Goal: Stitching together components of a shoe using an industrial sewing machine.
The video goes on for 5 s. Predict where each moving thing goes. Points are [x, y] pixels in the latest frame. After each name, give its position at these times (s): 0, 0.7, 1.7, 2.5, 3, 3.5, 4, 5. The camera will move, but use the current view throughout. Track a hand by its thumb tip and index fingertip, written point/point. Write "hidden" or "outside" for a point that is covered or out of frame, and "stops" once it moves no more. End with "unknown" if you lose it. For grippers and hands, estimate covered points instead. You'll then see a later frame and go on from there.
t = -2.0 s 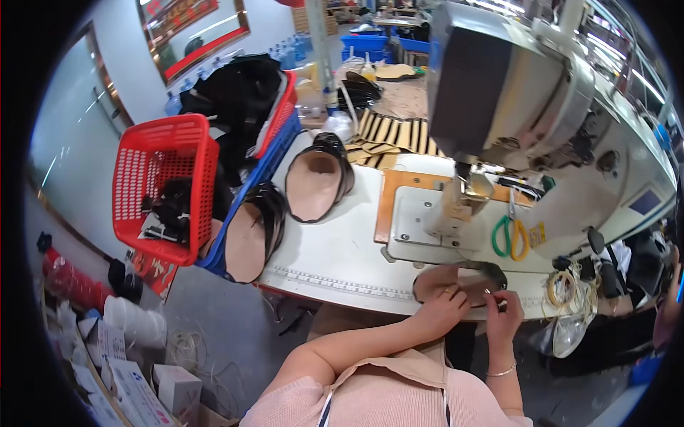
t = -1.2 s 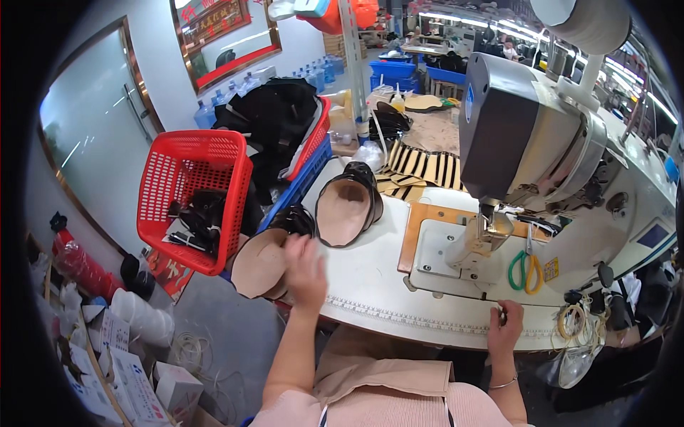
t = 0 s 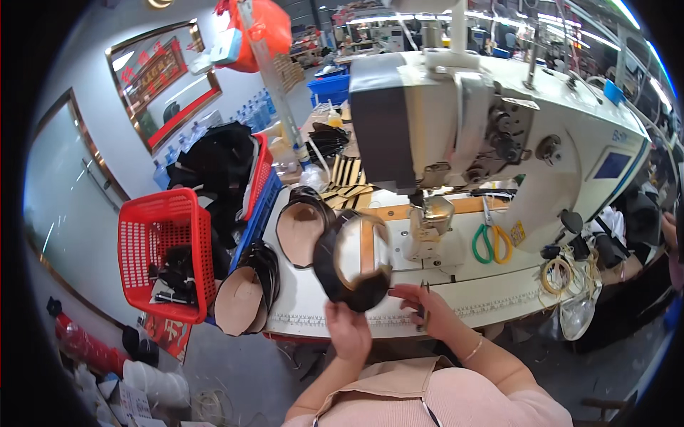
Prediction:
black patent shoe upper with tan lining: [354, 262] [445, 255] [429, 232] [428, 233] stops
small metal thread snips: [425, 303] hidden hidden hidden hidden hidden [457, 219] [453, 214]
left hand: [343, 303]/[338, 291] [418, 249]/[419, 245] [412, 217]/[410, 219] [409, 212]/[405, 210] [410, 211]/[407, 207] [412, 224]/[402, 214] [405, 214]/[407, 209] [407, 215]/[410, 209]
right hand: [419, 288]/[403, 290] [486, 243]/[482, 235] [433, 212]/[435, 208] [446, 226]/[437, 210] [450, 230]/[438, 212] [468, 224]/[471, 206] [445, 227]/[453, 223] [439, 225]/[447, 224]

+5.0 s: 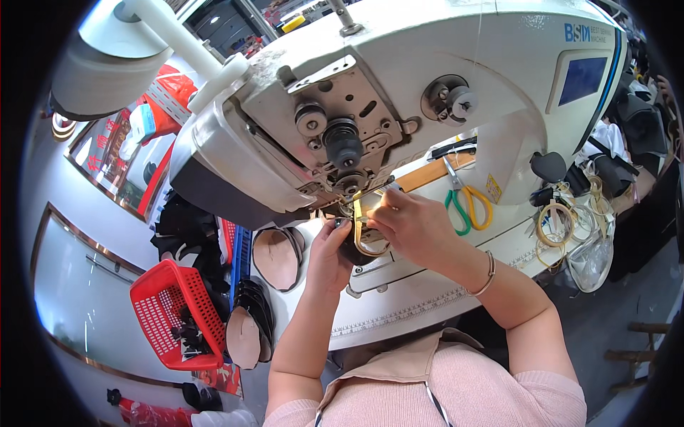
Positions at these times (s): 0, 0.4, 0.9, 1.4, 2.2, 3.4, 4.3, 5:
black patent shoe upper with tan lining: [361, 237] [362, 237] [373, 232] [372, 234] [375, 233] [370, 235] [375, 244] [375, 246]
small metal thread snips: [389, 208] [386, 210] [398, 214] [402, 230] [409, 254] [398, 245] [403, 255] [394, 249]
left hand: [345, 223]/[349, 214] [349, 223]/[350, 215] [359, 224]/[347, 212] [366, 222]/[350, 209] [380, 252]/[370, 232] [360, 228]/[357, 220] [375, 254]/[370, 244] [363, 231]/[355, 222]
right hand: [377, 226]/[385, 222] [379, 227]/[380, 220] [402, 226]/[400, 205] [394, 228]/[376, 219] [392, 250]/[399, 244] [380, 245]/[385, 242] [384, 256]/[393, 252] [389, 242]/[384, 236]

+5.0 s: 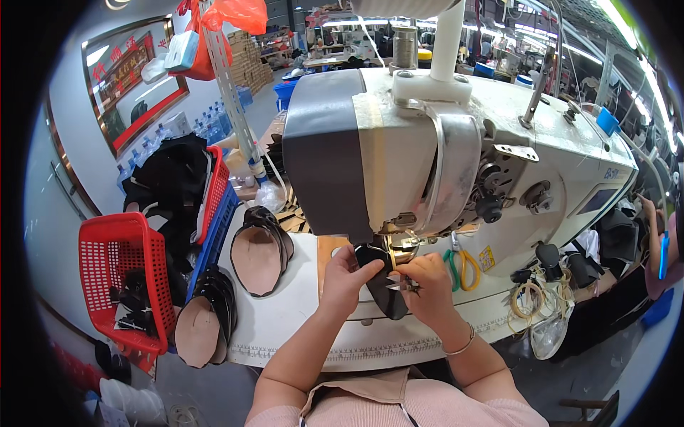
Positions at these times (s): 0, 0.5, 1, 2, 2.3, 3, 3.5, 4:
black patent shoe upper with tan lining: [385, 278] [395, 287] [399, 289] [400, 277] [398, 278] [391, 279] [386, 277] [370, 272]
small metal thread snips: [404, 285] [435, 273] [439, 272] [426, 276] [421, 278] [409, 276] [404, 280] [403, 289]
left hand: [378, 260]/[370, 249] [388, 283]/[384, 273] [396, 292]/[385, 280] [386, 258]/[378, 246] [387, 266]/[375, 253] [382, 253]/[378, 244] [377, 267]/[369, 250] [360, 249]/[360, 233]
right hand: [399, 278]/[399, 271] [418, 278]/[419, 269] [420, 282]/[428, 280] [417, 251]/[425, 248] [409, 266]/[408, 249] [405, 268]/[404, 245] [401, 270]/[405, 247] [405, 276]/[402, 255]

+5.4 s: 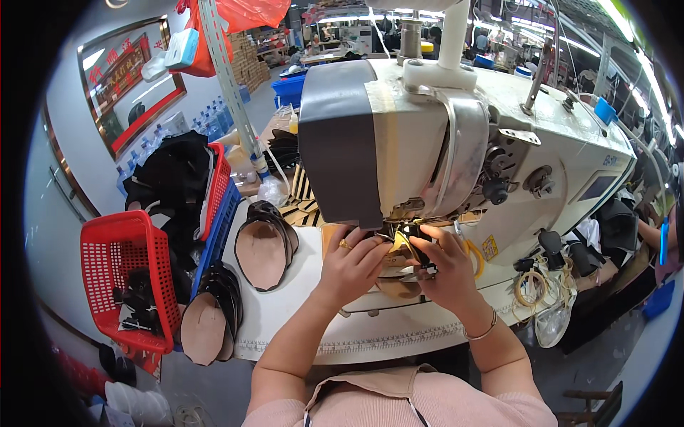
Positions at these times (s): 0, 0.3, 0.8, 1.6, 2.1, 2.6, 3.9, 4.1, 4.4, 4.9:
black patent shoe upper with tan lining: [400, 262] [400, 262] [399, 263] [406, 260] [408, 256] [377, 257] [373, 256] [374, 256] [377, 252] [377, 251]
small metal thread snips: [421, 273] [418, 271] [425, 271] [442, 254] [445, 237] [430, 285] [408, 285] [425, 286] [435, 284] [437, 287]
left hand: [380, 259]/[389, 247] [379, 253]/[385, 243] [374, 257]/[384, 248] [379, 254]/[387, 248] [382, 254]/[386, 246] [374, 258]/[363, 230] [379, 252]/[362, 233] [376, 248]/[364, 237] [377, 248]/[361, 237] [375, 248]/[368, 239]
right hand: [422, 264]/[416, 241] [422, 259]/[417, 240] [412, 267]/[433, 241] [430, 253]/[439, 242] [435, 240]/[438, 233] [423, 260]/[426, 252] [405, 271]/[405, 253] [416, 271]/[422, 256] [423, 271]/[429, 259] [424, 271]/[428, 261]

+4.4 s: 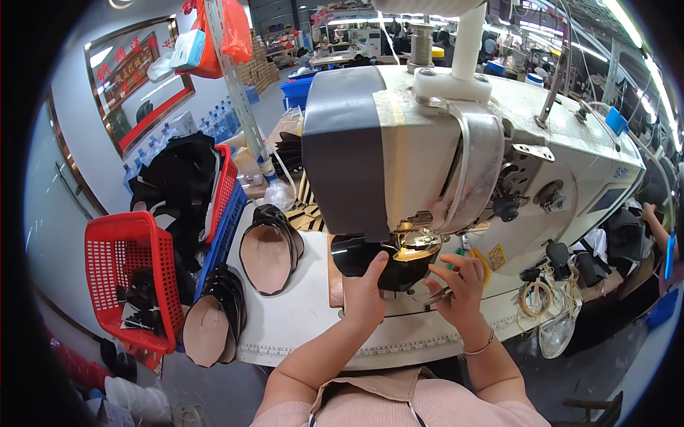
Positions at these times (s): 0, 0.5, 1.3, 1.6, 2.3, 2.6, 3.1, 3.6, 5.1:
black patent shoe upper with tan lining: [383, 260] [383, 260] [385, 264] [384, 268] [385, 270] [382, 264] [386, 259] [390, 256] [404, 269]
small metal thread snips: [440, 294] [442, 297] [481, 243] [426, 290] [428, 275] [425, 274] [417, 288] [412, 289] [444, 283]
left hand: [383, 257]/[367, 245] [381, 256]/[374, 247] [382, 274]/[371, 254] [387, 279]/[379, 258] [394, 277]/[386, 262] [387, 271]/[377, 253] [370, 249]/[371, 239] [390, 259]/[383, 246] [400, 281]/[389, 264]
right hand: [428, 280]/[435, 268] [429, 281]/[434, 271] [452, 235]/[449, 232] [420, 269]/[419, 253] [420, 268]/[413, 245] [416, 272]/[412, 244] [415, 281]/[411, 251] [414, 281]/[413, 251] [427, 280]/[431, 259]

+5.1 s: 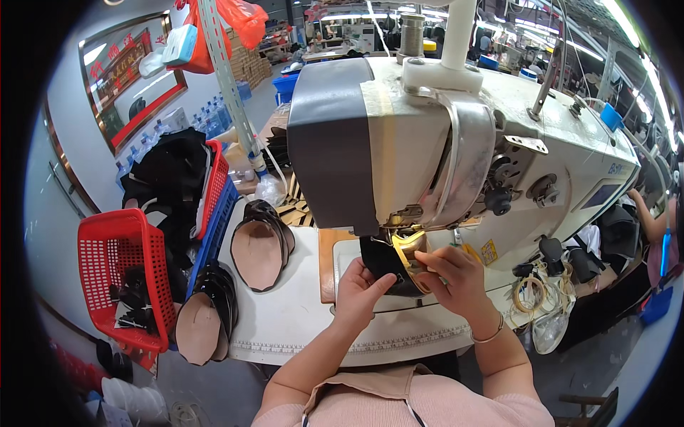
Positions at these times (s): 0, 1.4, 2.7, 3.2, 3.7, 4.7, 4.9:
black patent shoe upper with tan lining: [395, 264] [392, 264] [386, 260] [405, 265] [297, 318] [206, 302] [205, 300]
small metal thread snips: [436, 278] [418, 280] [414, 266] [486, 248] [492, 284] [453, 308] [451, 309]
left hand: [392, 275]/[381, 259] [376, 259]/[373, 251] [374, 249]/[366, 233] [391, 274]/[390, 269] [282, 332]/[269, 319] [243, 273]/[223, 278] [241, 281]/[231, 277]
right hand: [419, 274]/[422, 253] [405, 281]/[406, 277] [400, 262]/[407, 262] [457, 242]/[459, 237] [478, 281]/[476, 278] [443, 304]/[441, 303] [443, 304]/[441, 303]

